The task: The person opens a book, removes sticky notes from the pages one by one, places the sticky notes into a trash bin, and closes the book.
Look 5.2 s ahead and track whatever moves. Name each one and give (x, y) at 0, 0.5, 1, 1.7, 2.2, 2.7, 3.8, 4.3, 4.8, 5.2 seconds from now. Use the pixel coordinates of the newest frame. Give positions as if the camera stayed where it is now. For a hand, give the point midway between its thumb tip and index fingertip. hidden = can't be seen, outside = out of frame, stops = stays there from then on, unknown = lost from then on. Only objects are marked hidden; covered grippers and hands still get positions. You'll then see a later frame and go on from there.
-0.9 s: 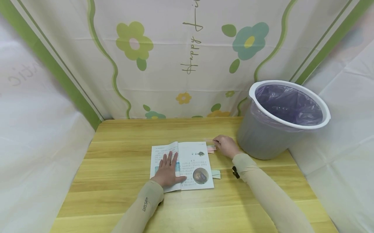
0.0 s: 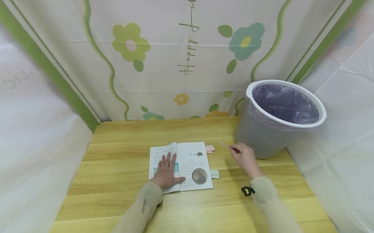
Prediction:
peach sticky note strip: (224, 145) (232, 153) (249, 157) (270, 145) (291, 120) (294, 100) hidden hidden hidden hidden
right hand: (230, 150) (239, 158) (256, 164) (281, 152) (304, 124) (304, 105) (291, 103) (294, 99) (286, 111) (257, 142)

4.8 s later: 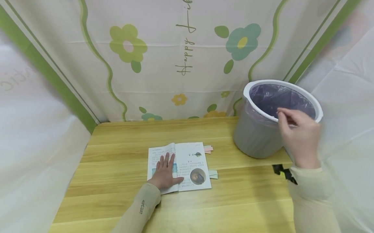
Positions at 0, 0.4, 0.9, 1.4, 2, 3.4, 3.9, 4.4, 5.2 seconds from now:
right hand: (282, 110) (254, 141) (221, 170) (210, 177) (205, 179) (178, 179) (170, 188) (168, 192) (171, 188)

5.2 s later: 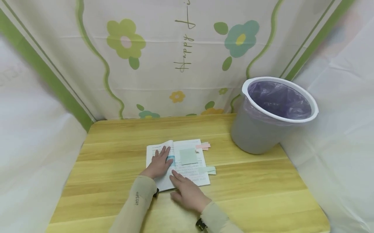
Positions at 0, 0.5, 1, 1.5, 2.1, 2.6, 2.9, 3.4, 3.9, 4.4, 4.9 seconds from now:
square green sticky note: (188, 156) (188, 156) (188, 156) (187, 157) (187, 156) (187, 155) (188, 152) (189, 150) (194, 145) (207, 130) (239, 98)
left hand: (170, 155) (175, 161) (177, 163) (175, 166) stops
right hand: (171, 185) (189, 164) (184, 164) (185, 165) (188, 164) (191, 158) (192, 155) (194, 151) (199, 144) (213, 132) (248, 99)

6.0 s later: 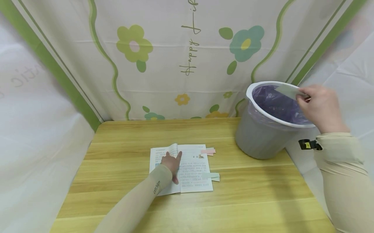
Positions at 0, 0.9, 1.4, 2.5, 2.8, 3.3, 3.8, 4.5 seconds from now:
left hand: (179, 168) (178, 167) (179, 167) (179, 168) (180, 170) (184, 176) (189, 180) unknown
right hand: (301, 93) (287, 105) (290, 102) (241, 141) (229, 155) (219, 171) (214, 176) (212, 177)

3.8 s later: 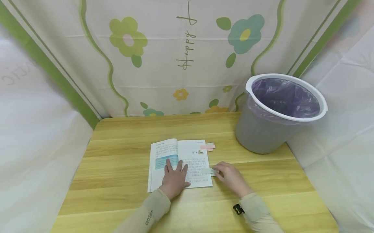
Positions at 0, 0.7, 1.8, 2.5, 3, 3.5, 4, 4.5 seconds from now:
green sticky note strip: (209, 171) (208, 171) (208, 171) (207, 168) (212, 160) (222, 149) (232, 138) (251, 120)
right hand: (214, 173) (211, 173) (212, 171) (212, 170) (217, 163) (227, 152) (239, 142) (262, 125)

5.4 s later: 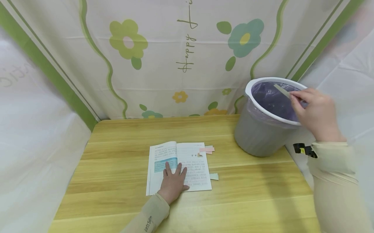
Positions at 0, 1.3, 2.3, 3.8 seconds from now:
right hand: (294, 94) (284, 102) (261, 109) (218, 157)

